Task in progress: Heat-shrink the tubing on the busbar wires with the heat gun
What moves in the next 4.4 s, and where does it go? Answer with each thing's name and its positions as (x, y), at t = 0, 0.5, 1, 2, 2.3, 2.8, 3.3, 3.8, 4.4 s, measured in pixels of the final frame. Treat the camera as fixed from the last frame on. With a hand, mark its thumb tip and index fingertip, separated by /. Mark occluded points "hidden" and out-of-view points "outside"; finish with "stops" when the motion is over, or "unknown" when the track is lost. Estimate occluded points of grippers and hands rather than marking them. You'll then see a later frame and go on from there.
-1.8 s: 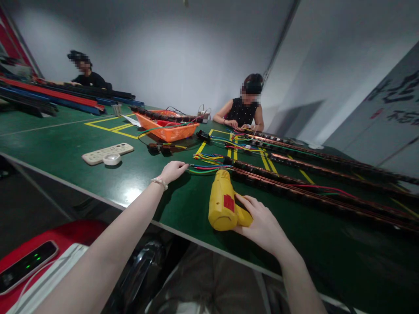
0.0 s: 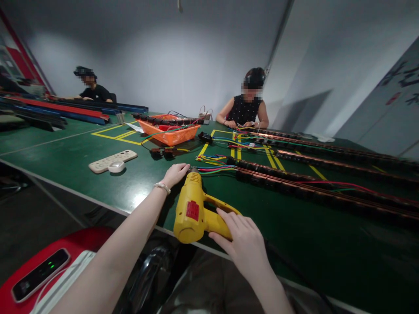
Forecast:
yellow heat gun: (192, 212) (226, 206) (234, 204) (187, 205) (198, 208) (229, 203) (228, 204) (202, 204) (182, 206)
right hand: (211, 233)/(217, 211) (247, 226)/(250, 208) (235, 227)/(245, 199) (171, 238)/(194, 191) (186, 240)/(204, 192) (216, 231)/(237, 191) (214, 227)/(239, 192) (189, 226)/(212, 191) (166, 237)/(192, 192)

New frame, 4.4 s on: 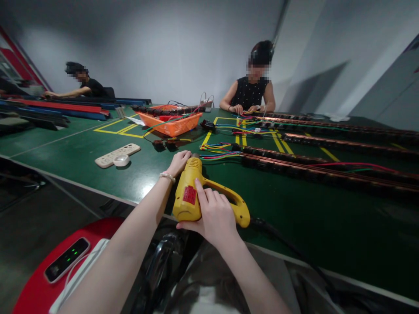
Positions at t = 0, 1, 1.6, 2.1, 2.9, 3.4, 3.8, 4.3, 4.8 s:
yellow heat gun: (189, 194) (238, 189) (209, 194) (196, 196) (238, 188) (233, 190) (202, 193) (197, 195) (231, 190)
right hand: (176, 224)/(198, 180) (225, 213)/(248, 176) (194, 222)/(216, 181) (183, 230)/(203, 181) (227, 212)/(246, 176) (218, 211)/(243, 177) (188, 221)/(211, 179) (184, 225)/(205, 181) (221, 217)/(238, 177)

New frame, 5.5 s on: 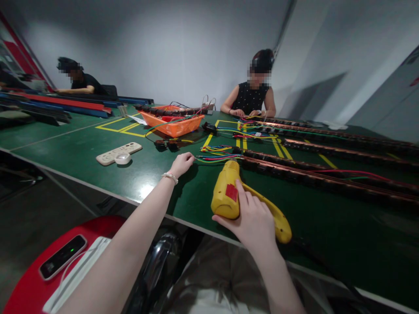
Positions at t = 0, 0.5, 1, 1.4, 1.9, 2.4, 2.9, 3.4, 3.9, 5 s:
yellow heat gun: (228, 193) (195, 196) (208, 195) (228, 193) (242, 191) (212, 195) (195, 196) (220, 196) (243, 193) (190, 196)
right hand: (214, 215)/(239, 180) (181, 221)/(205, 181) (197, 227)/(213, 181) (221, 222)/(234, 179) (232, 215)/(250, 177) (202, 223)/(220, 178) (185, 229)/(202, 180) (214, 227)/(226, 180) (233, 217)/(251, 179) (175, 229)/(200, 181)

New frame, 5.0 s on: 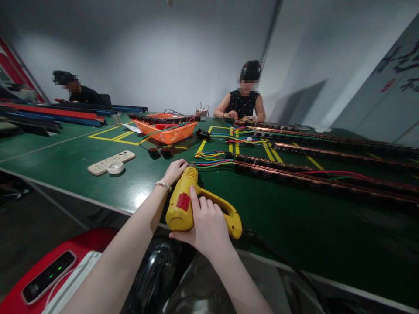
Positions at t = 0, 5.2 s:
yellow heat gun: (183, 202) (237, 200)

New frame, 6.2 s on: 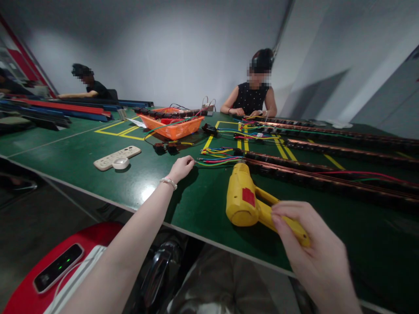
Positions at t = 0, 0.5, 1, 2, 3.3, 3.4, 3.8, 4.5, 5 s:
yellow heat gun: (245, 200) (230, 193) (196, 199) (238, 199) (202, 204) (207, 205) (237, 199) (214, 195) (203, 195)
bundle of multicolored busbar wires: (215, 162) (214, 163) (218, 163) (215, 161) (218, 161) (218, 162) (216, 162) (225, 161) (223, 160)
left hand: (194, 162)/(195, 165) (198, 159)/(195, 167) (199, 158)/(195, 168) (197, 156)/(193, 165) (198, 154)/(193, 166) (198, 155)/(193, 166) (201, 159)/(195, 169) (200, 162)/(201, 163) (202, 163)/(203, 161)
right hand: (270, 216)/(267, 208) (216, 216)/(239, 177) (184, 232)/(203, 181) (230, 229)/(244, 181) (193, 242)/(207, 186) (201, 242)/(213, 185) (230, 229)/(243, 181) (204, 225)/(222, 181) (193, 225)/(210, 180)

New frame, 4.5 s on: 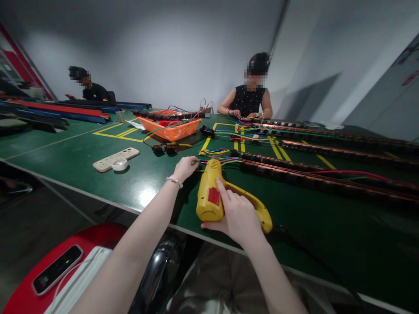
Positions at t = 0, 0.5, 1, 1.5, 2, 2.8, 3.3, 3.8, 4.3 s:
yellow heat gun: (211, 194) (202, 195) (202, 195) (213, 195) (215, 196) (236, 195) (207, 193) (215, 196) (235, 198)
bundle of multicolored busbar wires: (223, 161) (220, 161) (220, 162) (221, 161) (222, 161) (214, 163) (223, 162) (224, 161) (217, 163)
right hand: (202, 223)/(219, 181) (192, 223)/(207, 180) (195, 225)/(208, 179) (216, 222)/(228, 185) (238, 215)/(245, 203) (252, 222)/(262, 202) (221, 212)/(234, 204) (230, 214)/(243, 206) (250, 218)/(265, 212)

